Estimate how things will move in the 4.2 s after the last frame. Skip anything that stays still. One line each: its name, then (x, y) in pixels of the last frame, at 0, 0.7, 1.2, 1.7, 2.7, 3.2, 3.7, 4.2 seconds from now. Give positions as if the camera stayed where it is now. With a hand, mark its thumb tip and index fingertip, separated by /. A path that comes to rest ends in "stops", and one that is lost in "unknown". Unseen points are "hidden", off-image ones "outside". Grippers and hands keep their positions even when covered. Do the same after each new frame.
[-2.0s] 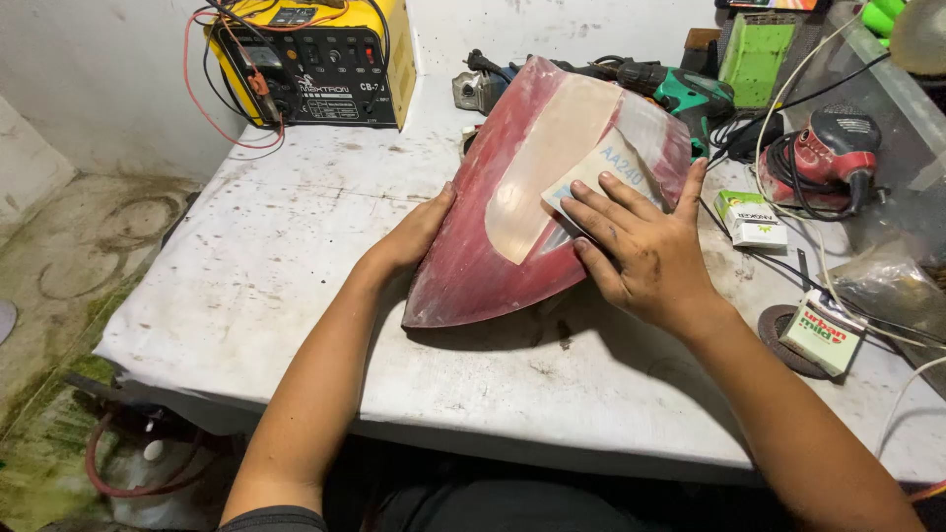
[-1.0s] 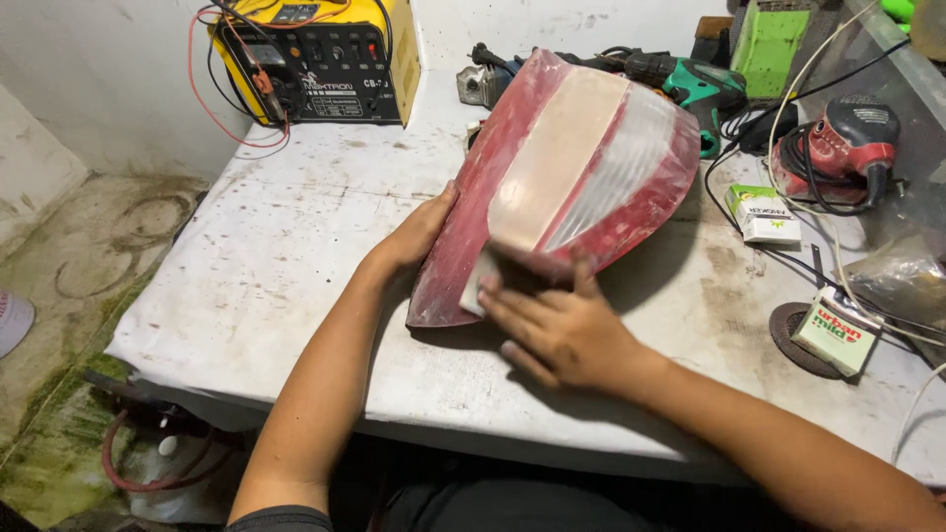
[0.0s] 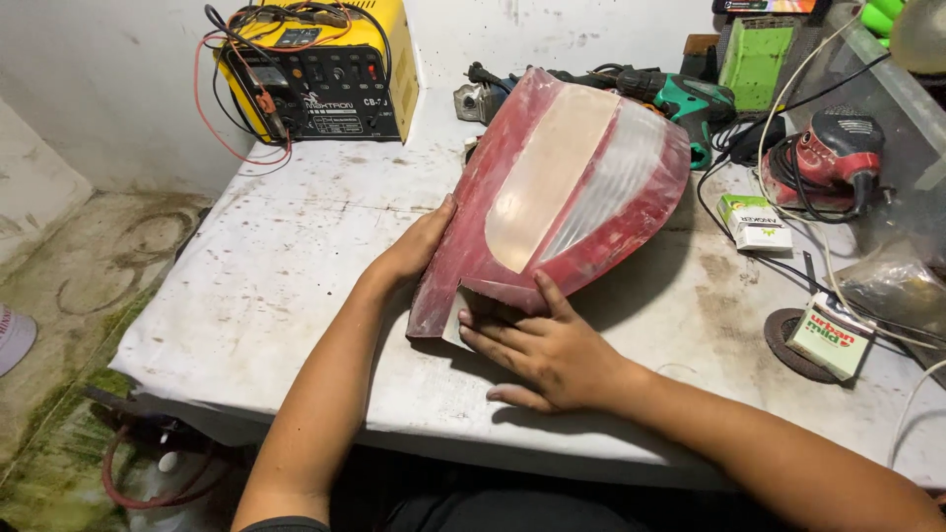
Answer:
folded sandpaper sheet: (495, 312) (526, 255) (490, 297) (482, 311) (475, 282) (521, 210) (505, 231) (480, 275)
right hand: (486, 392)/(463, 332) (503, 342)/(495, 273) (475, 388)/(459, 310) (467, 409)/(452, 330) (458, 374)/(447, 290) (477, 296)/(482, 220) (463, 331)/(470, 249) (457, 374)/(454, 296)

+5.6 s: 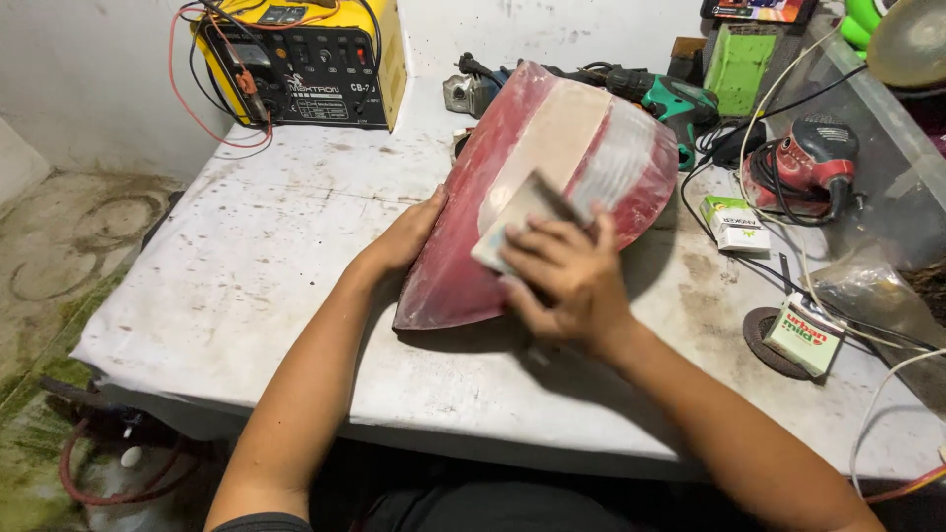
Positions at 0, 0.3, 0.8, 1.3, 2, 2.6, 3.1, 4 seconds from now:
folded sandpaper sheet: (529, 226) (510, 247) (486, 279) (492, 261) (553, 214) (508, 302) (491, 330) (476, 323)
right hand: (502, 283)/(497, 256) (498, 296)/(488, 276) (472, 335)/(455, 298) (474, 323)/(462, 284) (506, 288)/(517, 236) (488, 362)/(478, 328) (480, 364)/(463, 352) (482, 358)/(467, 351)

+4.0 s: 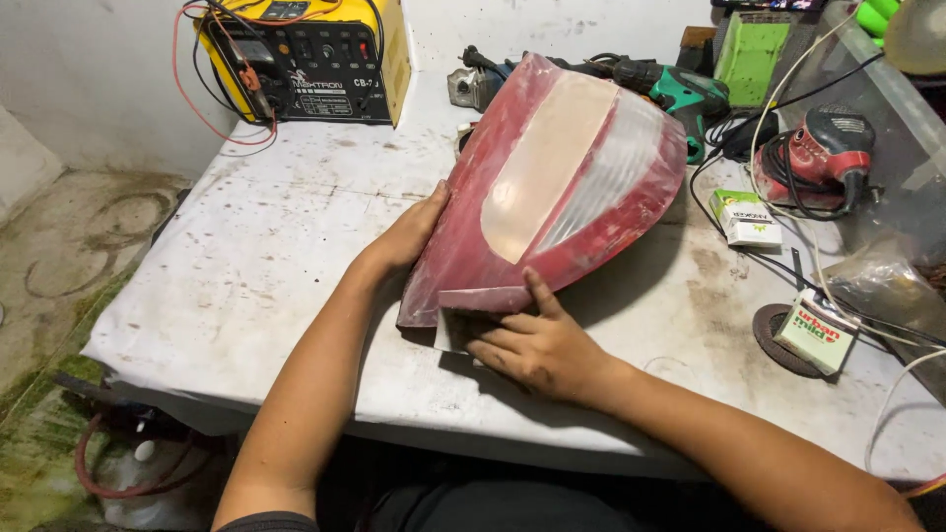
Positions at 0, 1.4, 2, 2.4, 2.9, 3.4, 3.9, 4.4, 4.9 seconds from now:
folded sandpaper sheet: (480, 321) (699, 172) (725, 162) (632, 196) (570, 218) (570, 203) (546, 221) (550, 223) (553, 232)
right hand: (486, 355)/(471, 349) (730, 174)/(707, 174) (786, 156)/(769, 142) (589, 243)/(592, 178) (532, 291)/(519, 224) (524, 267)/(512, 209) (503, 283)/(492, 219) (508, 284)/(494, 225) (503, 320)/(499, 227)

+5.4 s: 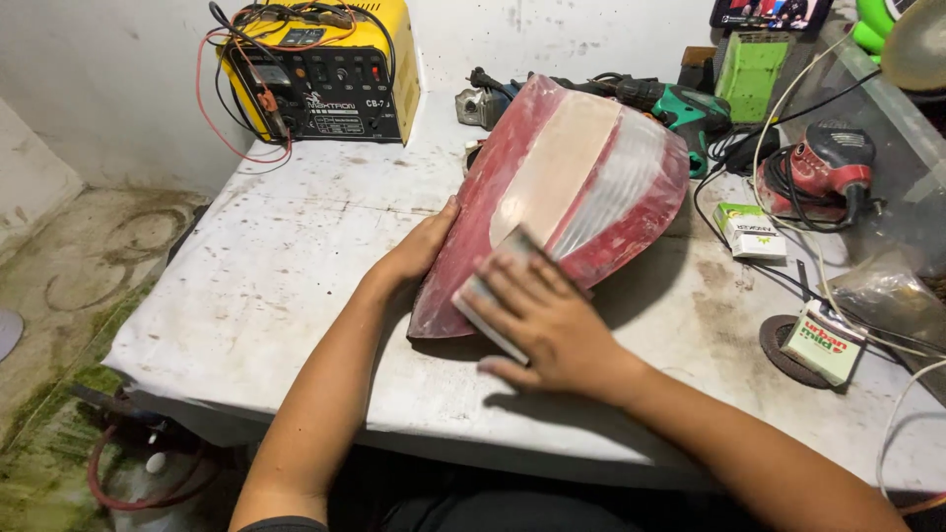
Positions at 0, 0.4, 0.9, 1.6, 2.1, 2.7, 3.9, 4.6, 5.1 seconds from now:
folded sandpaper sheet: (514, 291) (568, 234) (565, 235) (487, 323) (518, 292) (506, 315) (601, 226) (534, 311) (530, 296)
right hand: (476, 374)/(460, 296) (520, 306)/(513, 237) (518, 298)/(508, 243) (461, 417)/(435, 334) (471, 407)/(461, 288) (477, 441)/(453, 319) (579, 288)/(553, 259) (528, 363)/(496, 341) (515, 364)/(489, 312)

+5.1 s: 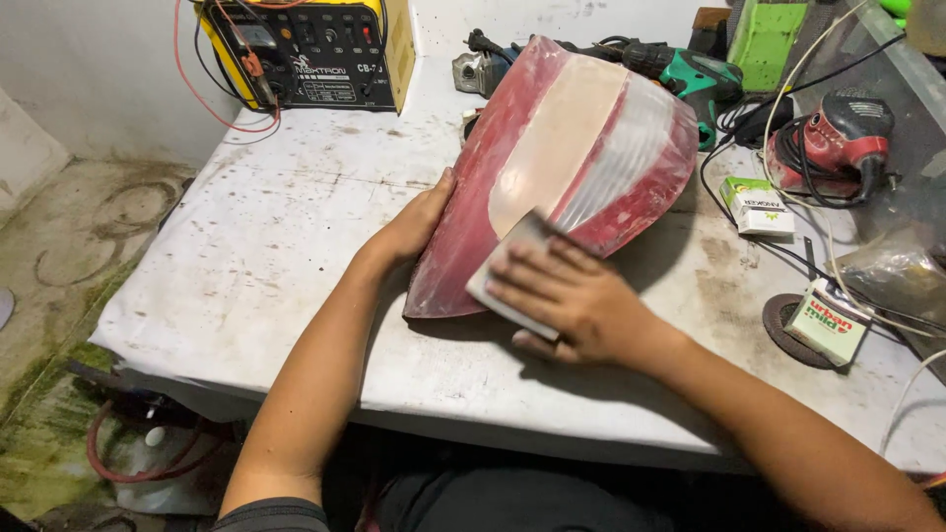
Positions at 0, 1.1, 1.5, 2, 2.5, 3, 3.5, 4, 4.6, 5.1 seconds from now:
folded sandpaper sheet: (531, 273) (556, 248) (567, 241) (518, 277) (474, 283) (522, 210) (542, 209) (515, 216) (467, 309) (475, 298)
right hand: (514, 343)/(487, 290) (518, 340)/(510, 259) (519, 336)/(521, 241) (496, 381)/(475, 290) (452, 357)/(428, 297) (477, 286)/(473, 220) (507, 265)/(491, 221) (479, 279)/(461, 236) (439, 387)/(418, 335) (445, 383)/(426, 316)

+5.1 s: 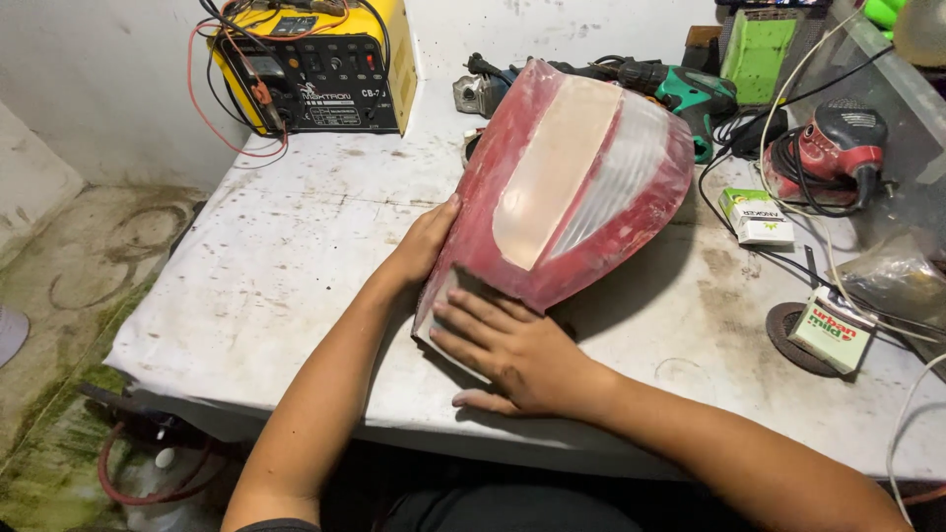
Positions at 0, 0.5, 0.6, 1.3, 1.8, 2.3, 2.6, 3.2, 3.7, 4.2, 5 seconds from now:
folded sandpaper sheet: (476, 316) (476, 324) (485, 291) (493, 289) (514, 317) (553, 291) (538, 320) (592, 264) (598, 255) (626, 236) (572, 315)
left hand: (462, 193)/(481, 201) (463, 192)/(482, 199) (460, 196)/(478, 202) (460, 198)/(478, 198) (462, 194)/(477, 194) (461, 204)/(469, 194) (460, 204)/(467, 195) stops
right hand: (449, 401)/(429, 336) (448, 405)/(427, 342) (461, 368)/(445, 304) (463, 399)/(447, 301) (481, 428)/(464, 329) (469, 360)/(506, 267) (445, 407)/(496, 302) (490, 331)/(546, 236) (505, 327)/(552, 231) (536, 285)/(586, 203) (486, 391)/(533, 293)

